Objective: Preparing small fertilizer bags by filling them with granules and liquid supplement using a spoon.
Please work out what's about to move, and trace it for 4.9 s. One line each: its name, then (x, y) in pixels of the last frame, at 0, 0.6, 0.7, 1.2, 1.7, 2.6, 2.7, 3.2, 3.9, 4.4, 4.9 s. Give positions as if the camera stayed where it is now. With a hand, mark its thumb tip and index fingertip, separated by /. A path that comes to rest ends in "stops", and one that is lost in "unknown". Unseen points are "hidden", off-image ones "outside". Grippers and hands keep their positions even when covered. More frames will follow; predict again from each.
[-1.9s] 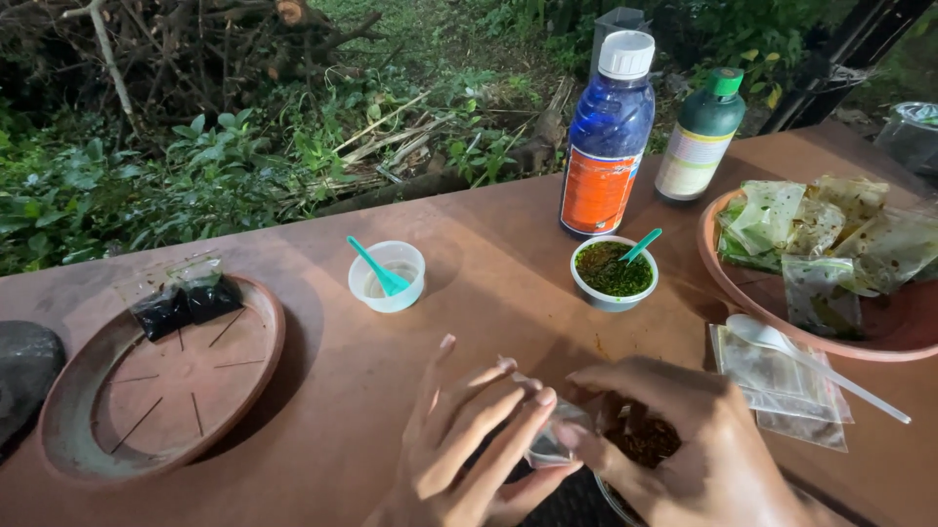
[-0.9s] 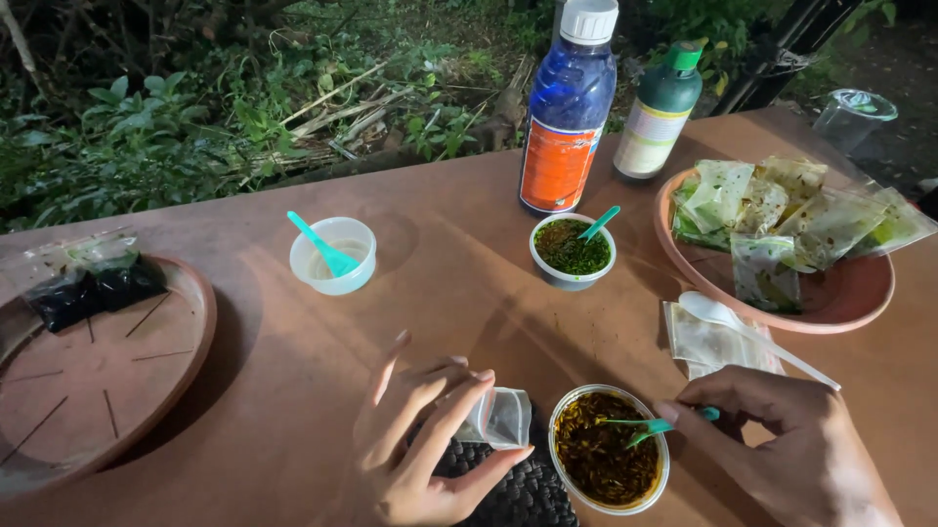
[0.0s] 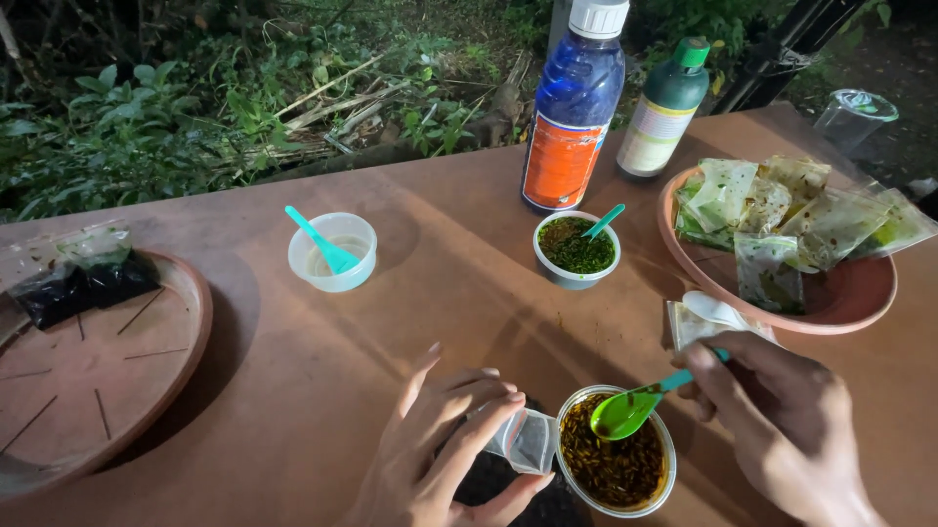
teal plastic spoon with green-stained bowl: (649, 397) (633, 398) (633, 397) (633, 396) (635, 395) (634, 394) (635, 393) (634, 399) (629, 405) stops
left hand: (546, 465)/(515, 403) (550, 468)/(518, 395) (547, 466)/(520, 398) (554, 468)/(521, 398) (554, 470)/(527, 405) stops
right hand: (693, 357)/(676, 363) (666, 348)/(656, 381) (666, 348)/(656, 381) (664, 347)/(656, 381) (666, 345)/(659, 380) (665, 345)/(656, 380) (665, 345)/(656, 377) (664, 348)/(659, 384) (654, 353)/(656, 402) (654, 354)/(652, 401) (653, 352)/(660, 403)

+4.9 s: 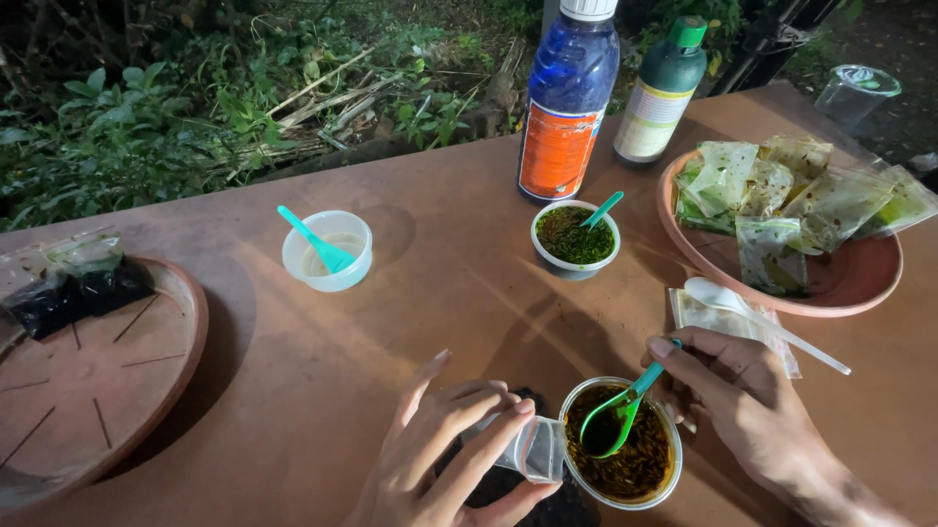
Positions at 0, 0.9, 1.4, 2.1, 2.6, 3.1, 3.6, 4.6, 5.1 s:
small clear zip bag: (531, 446) (558, 448) (548, 452) (529, 435) (522, 424) (513, 419) (519, 426) (527, 432) (529, 434)
teal plastic spoon with green-stained bowl: (629, 400) (658, 370) (599, 430) (664, 365) (658, 377) (649, 381) (637, 396) stops
left hand: (555, 469)/(524, 409) (598, 473)/(559, 393) (589, 475)/(544, 397) (560, 458)/(514, 382) (548, 444)/(508, 375) (547, 438)/(484, 368) (547, 443)/(489, 368) (556, 459)/(501, 382) (557, 464)/(504, 381)
right hand: (653, 345)/(661, 395) (693, 302)/(681, 329) (642, 452)/(628, 435) (751, 327)/(730, 335) (720, 337)/(699, 356) (704, 338)/(681, 350) (676, 348)/(662, 372) (669, 347)/(661, 383) (667, 347)/(660, 382)

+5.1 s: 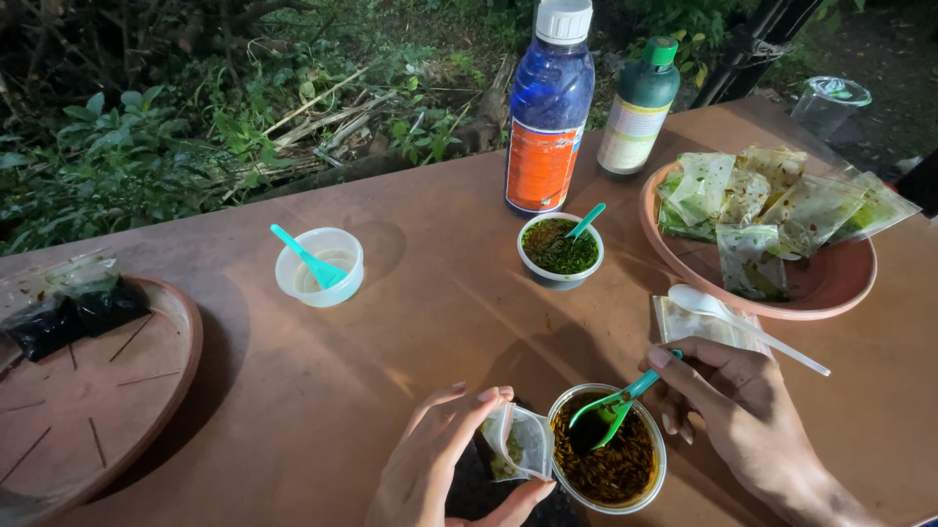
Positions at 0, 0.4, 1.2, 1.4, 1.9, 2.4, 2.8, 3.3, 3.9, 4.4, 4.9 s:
teal plastic spoon with green-stained bowl: (623, 398) (625, 397) (641, 386) (640, 381) (600, 387) (600, 414) (647, 377) (627, 393) (620, 406) stops
left hand: (546, 471)/(492, 390) (548, 474)/(494, 393) (547, 469)/(496, 392) (555, 468)/(497, 380) (562, 469)/(490, 377) (551, 474)/(480, 374) (545, 470)/(481, 372) (541, 466)/(481, 377) (542, 470)/(484, 383) stops
right hand: (652, 354)/(647, 388) (656, 351)/(652, 386) (677, 334)/(665, 350) (675, 326)/(657, 342) (637, 333)/(632, 369) (660, 408)/(648, 421) (713, 340)/(688, 353) (668, 345)/(651, 363) (650, 355)/(641, 391) stops

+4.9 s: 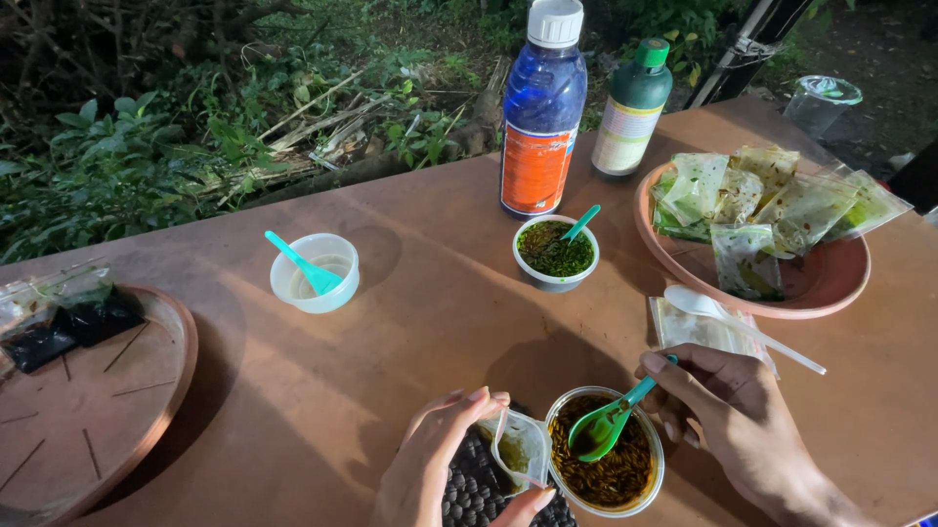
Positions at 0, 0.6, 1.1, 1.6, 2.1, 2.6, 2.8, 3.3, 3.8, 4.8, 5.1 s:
small clear zip bag: (519, 448) (519, 448) (519, 449) (519, 449) (519, 449) (513, 445) (523, 445) (533, 451) (520, 456) (472, 418) (456, 407)
teal plastic spoon with green-stained bowl: (620, 410) (621, 409) (622, 408) (622, 407) (623, 405) (635, 396) (638, 389) (607, 386) (573, 448) (643, 376) (636, 383)
left hand: (542, 474)/(481, 392) (542, 476)/(481, 391) (543, 478)/(480, 392) (542, 478)/(479, 390) (543, 479)/(481, 392) (546, 467)/(473, 384) (553, 474)/(483, 374) (571, 478)/(491, 376) (560, 486)/(482, 383) (484, 436)/(407, 333) (474, 425)/(390, 326)
right hand: (647, 359)/(637, 390) (648, 358)/(639, 391) (647, 359)/(637, 390) (647, 358)/(636, 387) (647, 357)/(644, 396) (662, 344)/(662, 370) (671, 337)/(657, 353) (640, 327)/(643, 358) (598, 462)/(597, 449) (697, 337)/(677, 353) (683, 341)/(669, 365)

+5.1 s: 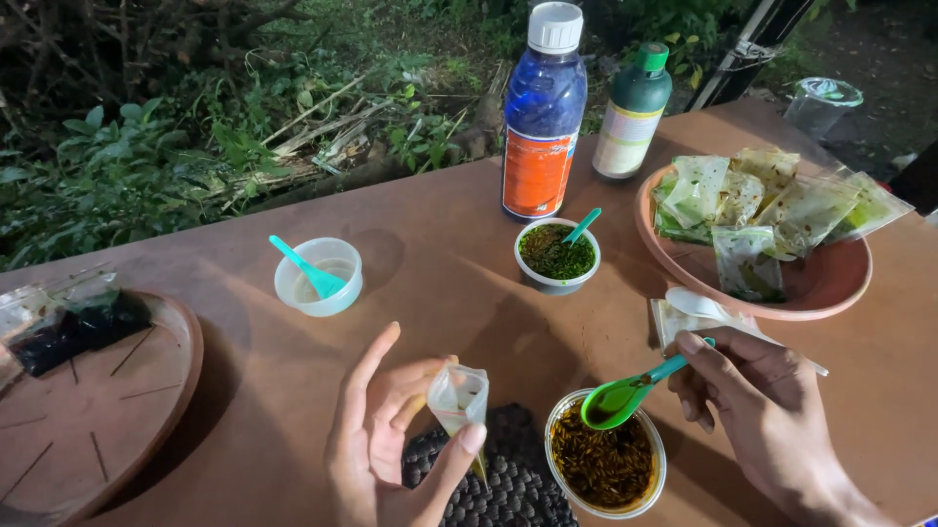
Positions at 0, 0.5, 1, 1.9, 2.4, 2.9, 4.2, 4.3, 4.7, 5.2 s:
small clear zip bag: (460, 407) (483, 417) (497, 428) (505, 437) (506, 441) (508, 446) stops
teal plastic spoon with green-stained bowl: (639, 384) (638, 392) (632, 396) (634, 406) stops
left hand: (478, 425)/(395, 327) (503, 442)/(413, 349) (520, 458)/(432, 363) (526, 468)/(439, 373) (527, 472)/(443, 379) (528, 474)/(446, 383) (530, 480)/(448, 385) stops
right hand: (686, 342)/(672, 366) (682, 350)/(660, 358) (669, 351)/(652, 363) (667, 358)/(657, 377) (670, 358)/(656, 369) (663, 357)/(651, 378) (657, 361)/(649, 381) stops

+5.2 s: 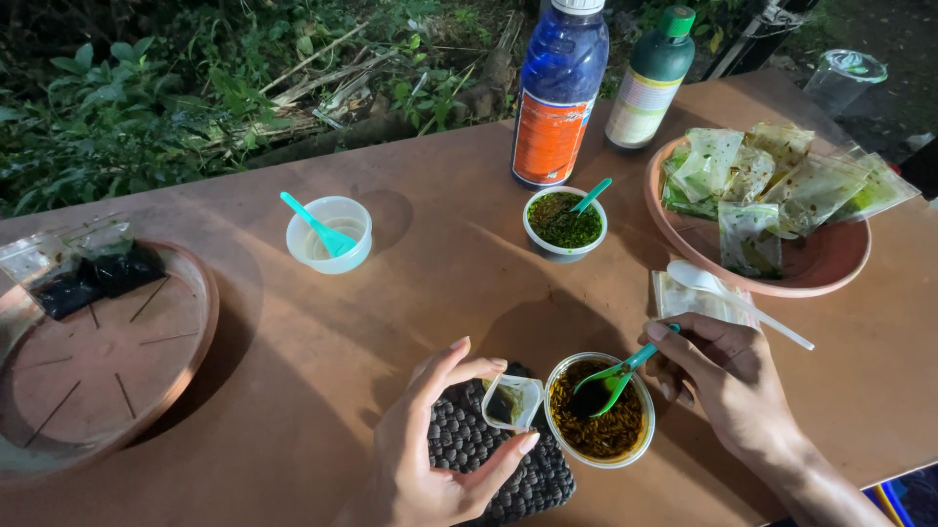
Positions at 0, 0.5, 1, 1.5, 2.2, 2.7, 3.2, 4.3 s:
teal plastic spoon with green-stained bowl: (623, 370) (625, 370) (634, 360) (615, 348) (563, 393) (634, 345) (646, 335) (636, 350)
left hand: (531, 432)/(459, 344) (531, 429)/(459, 344) (535, 428)/(457, 343) (551, 429)/(474, 329) (549, 434)/(466, 337) (539, 425)/(462, 329) (530, 419)/(456, 329) (529, 415)/(457, 329)
right hand: (651, 328)/(641, 352) (655, 326)/(647, 346) (666, 313)/(664, 339) (650, 296)/(662, 328) (598, 417)/(593, 400) (707, 314)/(685, 317) (695, 300)/(682, 307) (683, 312)/(666, 319)

